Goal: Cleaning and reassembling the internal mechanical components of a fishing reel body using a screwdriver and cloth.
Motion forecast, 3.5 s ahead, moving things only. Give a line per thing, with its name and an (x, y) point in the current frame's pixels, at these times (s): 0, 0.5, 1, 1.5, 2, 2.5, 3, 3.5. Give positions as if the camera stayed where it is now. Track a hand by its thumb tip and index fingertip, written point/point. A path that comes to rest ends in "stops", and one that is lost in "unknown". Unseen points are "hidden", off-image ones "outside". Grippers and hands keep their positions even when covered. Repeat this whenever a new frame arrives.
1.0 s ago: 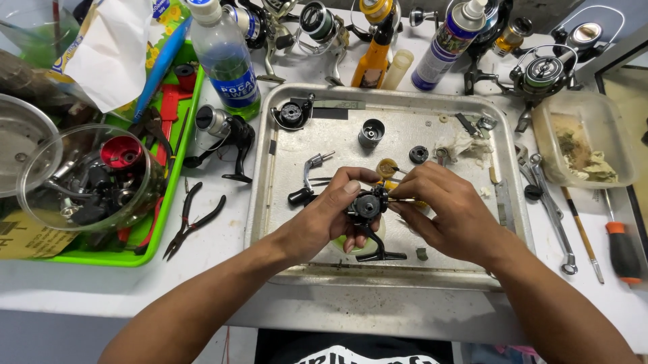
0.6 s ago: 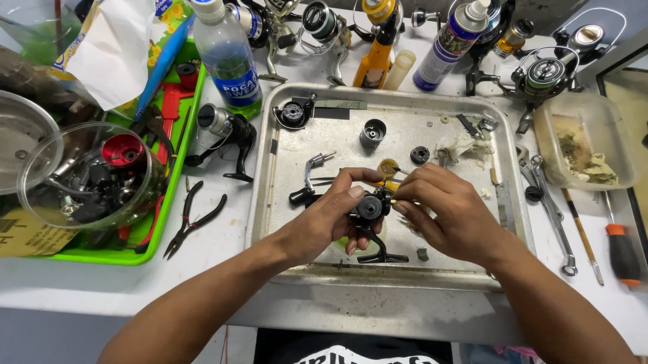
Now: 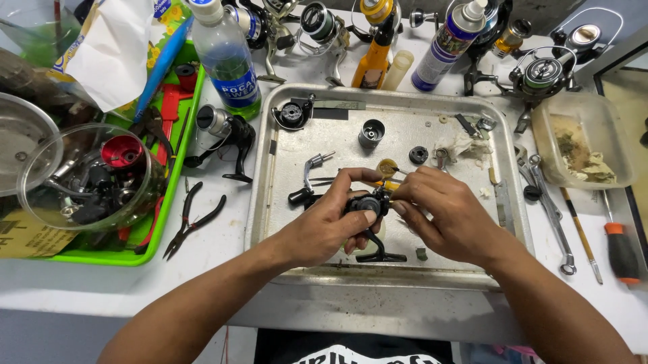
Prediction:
right hand: (396, 200)/(388, 203) (395, 201)/(391, 210) (398, 201)/(397, 214) (395, 198)/(393, 206) stops

